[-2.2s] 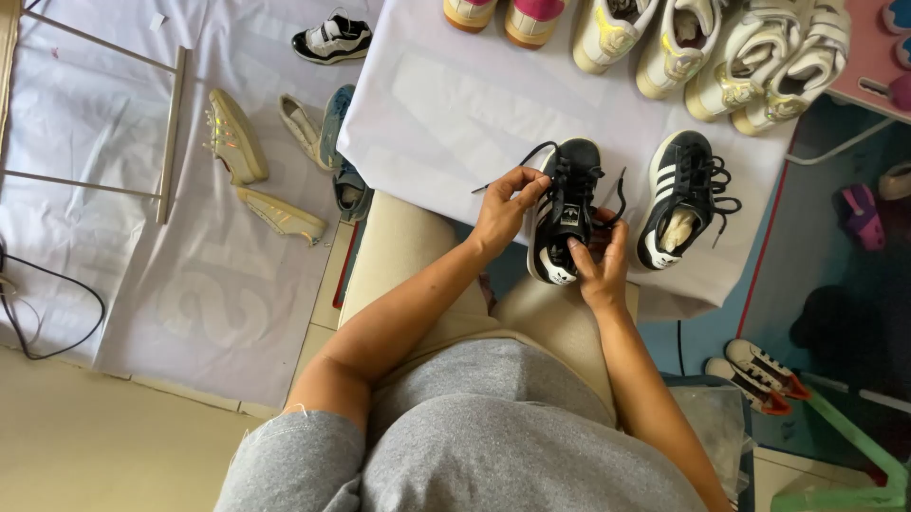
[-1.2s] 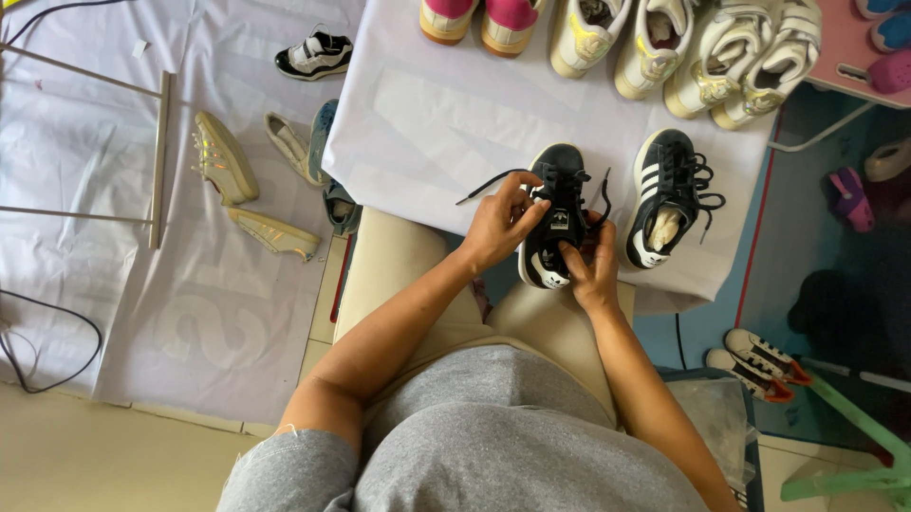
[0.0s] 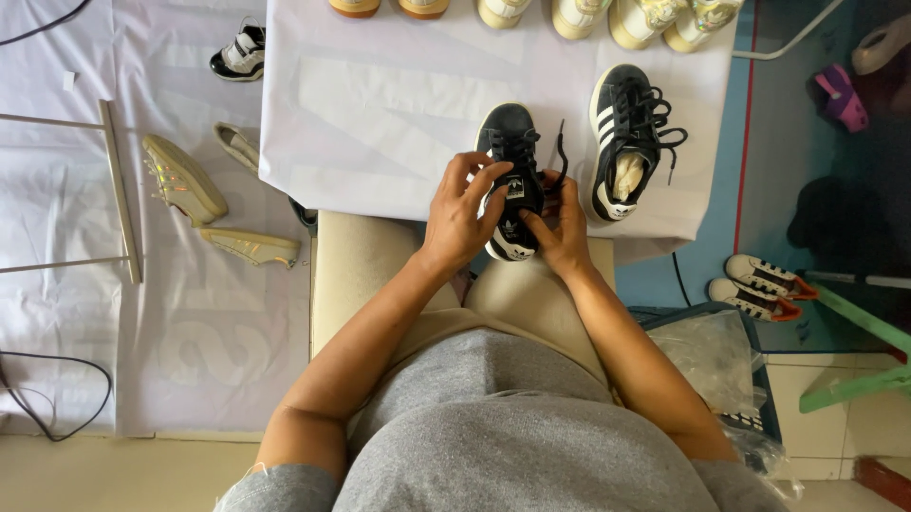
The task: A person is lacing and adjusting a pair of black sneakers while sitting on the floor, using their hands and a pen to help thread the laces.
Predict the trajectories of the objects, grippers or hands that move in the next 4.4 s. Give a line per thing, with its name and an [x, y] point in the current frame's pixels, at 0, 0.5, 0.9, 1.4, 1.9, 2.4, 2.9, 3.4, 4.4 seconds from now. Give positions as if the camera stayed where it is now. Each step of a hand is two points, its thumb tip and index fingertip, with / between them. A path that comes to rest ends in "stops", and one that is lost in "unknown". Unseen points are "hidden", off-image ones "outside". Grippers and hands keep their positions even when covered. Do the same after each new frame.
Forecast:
left hand: [502, 184]/[508, 164] [491, 175]/[485, 176] [452, 152]/[458, 158] [492, 178]/[496, 165] [476, 168]/[483, 168] [473, 170]/[477, 170] [502, 201]/[508, 177] [498, 195]/[514, 184] [487, 192]/[507, 189]
right hand: [518, 212]/[540, 176] [514, 214]/[543, 174] [514, 211]/[541, 173] [571, 206]/[570, 198] [536, 191]/[542, 178] [532, 190]/[537, 171] [531, 186]/[533, 179] [554, 160]/[560, 155] [519, 175]/[524, 170]

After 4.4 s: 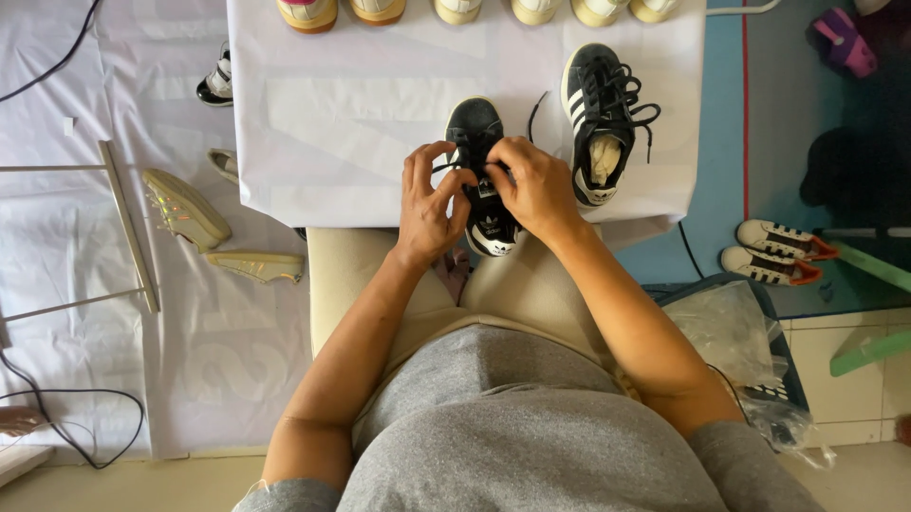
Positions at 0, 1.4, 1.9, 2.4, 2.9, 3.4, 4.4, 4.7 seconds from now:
black sneaker with white stripes and black laces: [481, 174] [486, 172] [479, 169] [460, 163] [467, 166] [467, 167] [469, 173] [472, 174]
left hand: [454, 188]/[472, 182] [461, 177]/[462, 175] [425, 150]/[423, 165] [387, 141]/[402, 153] [443, 167]/[421, 135] [464, 185]/[481, 171] [415, 168]/[420, 159] [432, 174]/[429, 166]
right hand: [488, 166]/[491, 161] [501, 183]/[522, 147] [488, 210]/[501, 209] [497, 206]/[505, 199] [495, 192]/[515, 161] [489, 179]/[497, 160] [502, 168]/[501, 153] [505, 174]/[507, 128]

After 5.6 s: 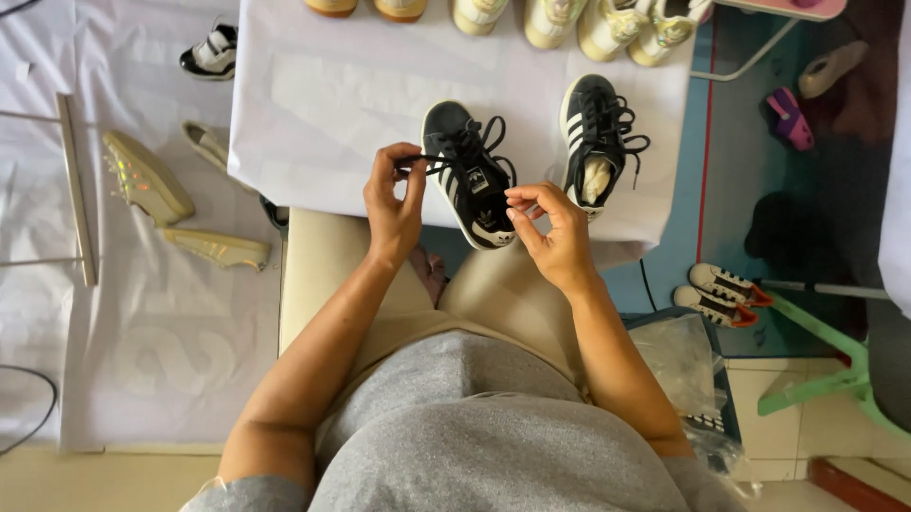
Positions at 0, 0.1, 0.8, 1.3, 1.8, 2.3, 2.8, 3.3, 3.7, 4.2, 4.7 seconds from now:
black sneaker with white stripes and black laces: [468, 174] [466, 174] [478, 171] [489, 173] [480, 173] [477, 172] [467, 158] [477, 162] [474, 164] [479, 170] [487, 175]
left hand: [420, 159]/[419, 151] [420, 157]/[419, 147] [427, 157]/[428, 149] [438, 161]/[437, 154] [490, 194]/[479, 159] [435, 171]/[430, 152] [499, 198]/[517, 186] [507, 205]/[509, 203] [512, 213]/[515, 209] [511, 222]/[516, 221] [498, 219]/[507, 220]
right hand: [508, 207]/[504, 193] [500, 209]/[500, 193] [515, 188]/[511, 188] [542, 179]/[534, 190] [542, 222]/[545, 237] [625, 193]/[601, 207] [500, 208]/[507, 220] [508, 213]/[535, 164] [512, 217]/[508, 199] [511, 247]/[519, 214] [499, 256]/[507, 234]

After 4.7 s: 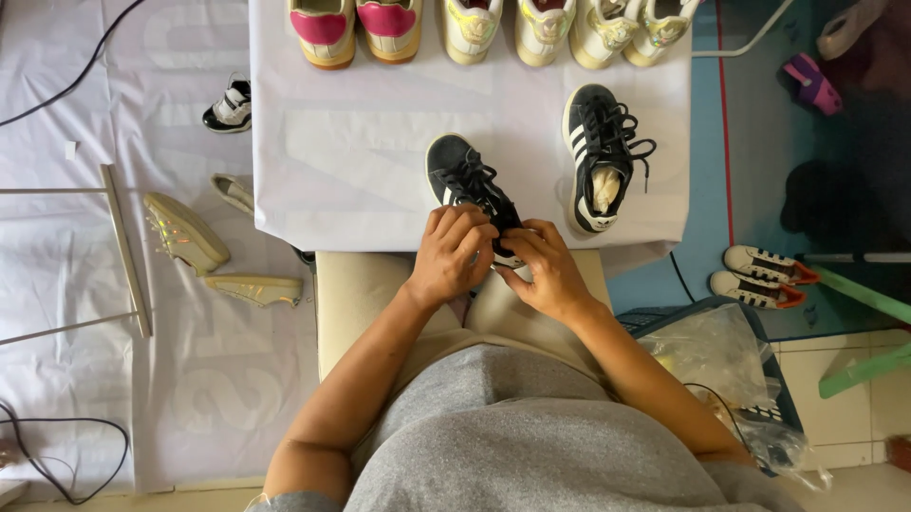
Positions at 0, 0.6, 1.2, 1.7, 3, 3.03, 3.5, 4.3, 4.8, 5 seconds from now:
left hand: [486, 232]/[495, 232] [483, 215]/[485, 214] [481, 215]/[479, 197] [471, 215]/[473, 203] [469, 212]/[473, 208] [471, 213]/[473, 207] [479, 208]/[476, 205] [484, 210]/[472, 204] [472, 194]/[463, 195] [476, 193]/[463, 193]
right hand: [497, 267]/[502, 245] [478, 258]/[490, 245] [478, 256]/[499, 212] [481, 258]/[494, 218] [478, 258]/[497, 216] [478, 258]/[499, 215] [507, 229]/[521, 197] [485, 221]/[485, 213] [481, 228]/[483, 225] [472, 237]/[477, 224]

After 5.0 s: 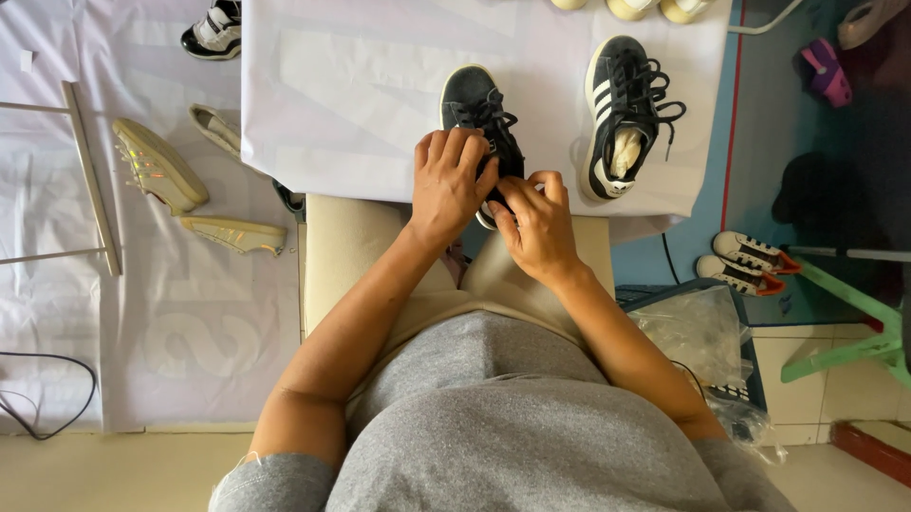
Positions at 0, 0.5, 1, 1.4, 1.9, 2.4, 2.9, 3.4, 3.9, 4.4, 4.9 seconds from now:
left hand: [497, 153]/[483, 152] [497, 154]/[482, 153] [494, 152]/[483, 153] [506, 176]/[493, 152] [490, 215]/[505, 184] [500, 217]/[502, 186] [503, 221]/[504, 189] [497, 224]/[495, 183] [502, 225]/[506, 183] [503, 226]/[502, 191] [500, 227]/[499, 193]
right hand: [488, 202]/[494, 188] [504, 211]/[506, 177] [484, 224]/[494, 183] [486, 225]/[494, 197] [486, 208]/[535, 161] [500, 213]/[521, 177] [511, 221]/[525, 179] [491, 237]/[502, 195] [490, 237]/[500, 199] stops

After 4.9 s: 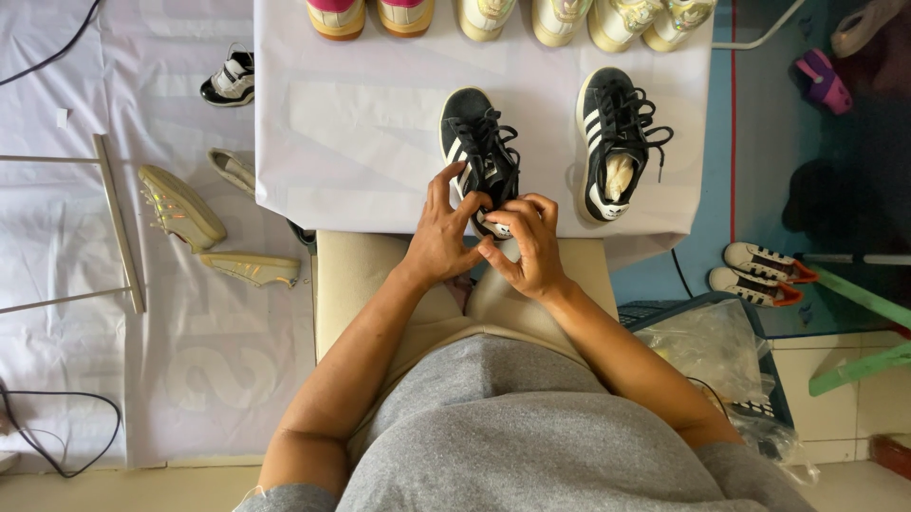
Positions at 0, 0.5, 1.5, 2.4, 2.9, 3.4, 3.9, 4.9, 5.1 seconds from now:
left hand: [490, 240]/[486, 207] [488, 240]/[485, 207] [485, 240]/[489, 202] [482, 237]/[487, 193] [480, 240]/[492, 200] [482, 237]/[489, 204] [482, 237]/[484, 204] [490, 211]/[484, 209] [490, 210]/[484, 210]
right hand: [479, 247]/[486, 217] [478, 248]/[485, 218] [483, 244]/[512, 193] [479, 249]/[495, 192] [481, 249]/[495, 193] [480, 248]/[493, 190] [481, 248]/[489, 198] stops

